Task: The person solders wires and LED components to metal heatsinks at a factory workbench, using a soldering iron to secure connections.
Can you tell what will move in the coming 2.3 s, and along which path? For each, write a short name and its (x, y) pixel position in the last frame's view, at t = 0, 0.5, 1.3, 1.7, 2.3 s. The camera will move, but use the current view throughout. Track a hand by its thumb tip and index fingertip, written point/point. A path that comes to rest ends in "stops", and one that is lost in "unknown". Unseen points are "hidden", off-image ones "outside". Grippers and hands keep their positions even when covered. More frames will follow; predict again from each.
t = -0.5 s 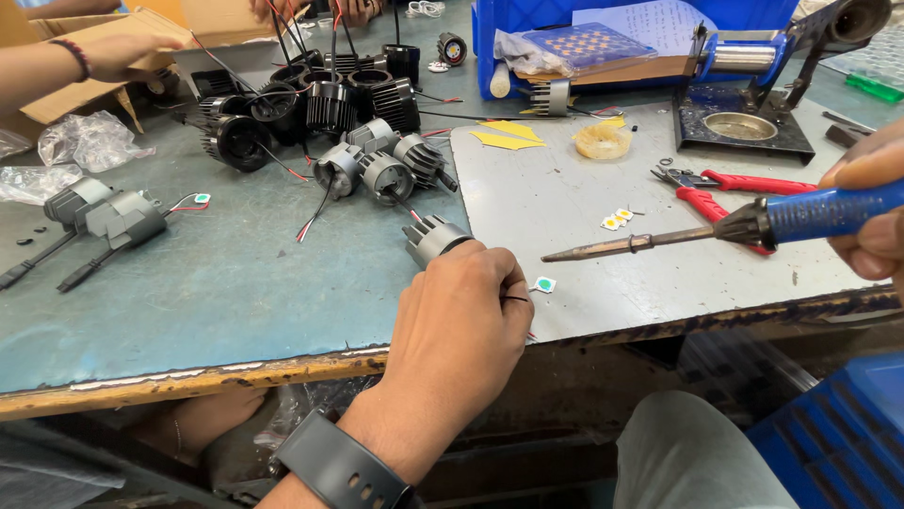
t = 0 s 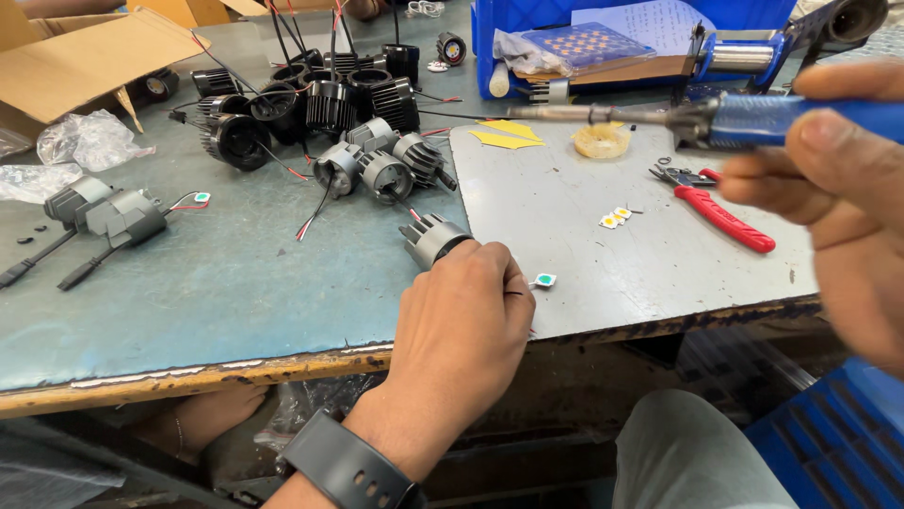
blue soldering iron: (742, 120) (721, 111) (578, 194) (587, 192) (592, 192)
right hand: (826, 138)/(814, 95) (817, 112)/(783, 74) (553, 284)/(559, 190) (553, 281)/(566, 186) (550, 287)/(563, 175)

